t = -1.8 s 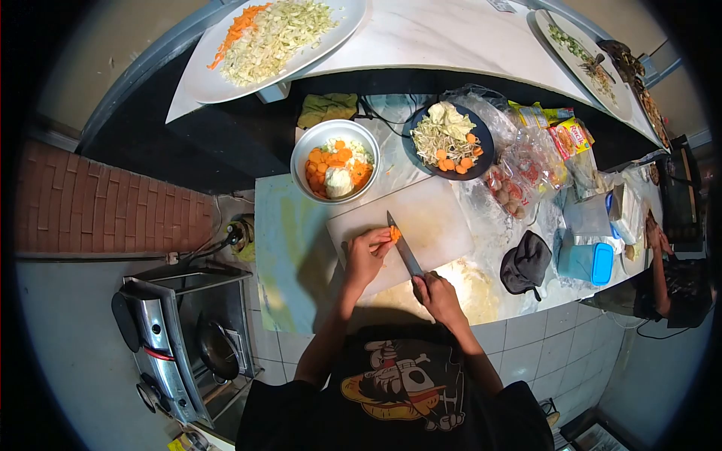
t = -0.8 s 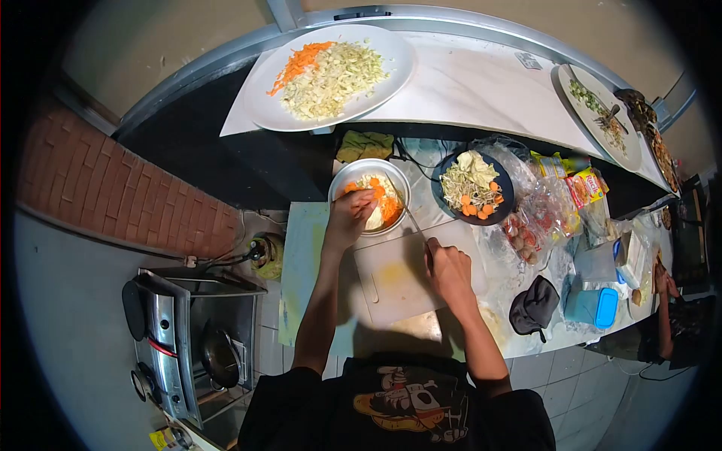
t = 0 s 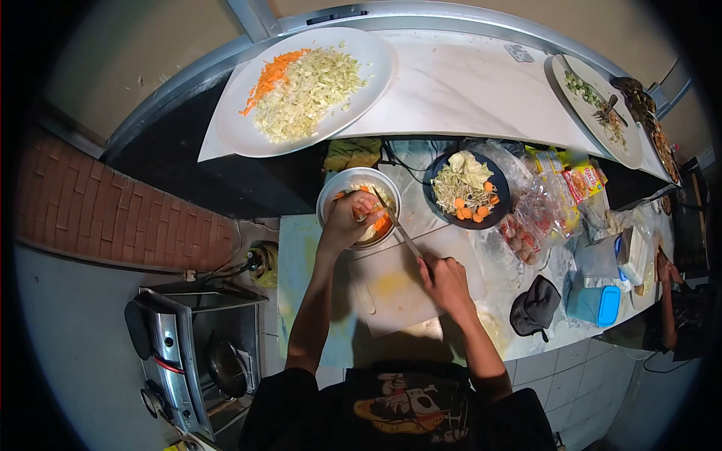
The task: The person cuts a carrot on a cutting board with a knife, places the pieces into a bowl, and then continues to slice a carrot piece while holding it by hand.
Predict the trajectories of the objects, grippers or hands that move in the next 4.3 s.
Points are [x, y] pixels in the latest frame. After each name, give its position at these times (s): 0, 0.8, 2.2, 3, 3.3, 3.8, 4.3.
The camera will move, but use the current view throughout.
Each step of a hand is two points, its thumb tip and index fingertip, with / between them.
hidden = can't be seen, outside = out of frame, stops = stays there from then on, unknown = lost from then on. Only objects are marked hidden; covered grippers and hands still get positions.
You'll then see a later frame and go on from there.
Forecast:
kitchen knife: [408, 241] [434, 243] [453, 266] [435, 289] [422, 298] stops
round carrot slice: hidden hidden hidden [384, 245] [381, 265] [398, 275] [358, 186]
left hand: [382, 209]/[376, 201] [364, 197]/[362, 186] [362, 184]/[363, 179] [388, 243]/[388, 235] [386, 262]/[387, 257] [402, 269]/[403, 267] [357, 184]/[355, 180]
right hand: [419, 258]/[428, 266] [443, 266]/[443, 265] [462, 290]/[462, 295] [442, 310]/[448, 310] [430, 316]/[435, 309] [430, 316]/[431, 302] [428, 313]/[430, 302]

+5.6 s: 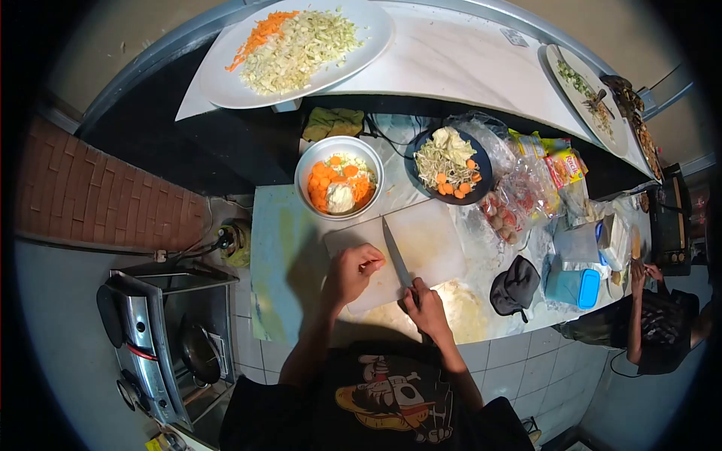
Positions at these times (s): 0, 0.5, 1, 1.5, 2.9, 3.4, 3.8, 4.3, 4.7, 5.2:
left hand: [378, 255]/[380, 253] [353, 187]/[356, 185] [343, 151]/[345, 153] [347, 152]/[347, 156] [386, 249]/[387, 243] [384, 252]/[389, 242] [387, 257]/[393, 246] [389, 259]/[390, 245] [389, 267]/[389, 248] [388, 267]/[392, 242]

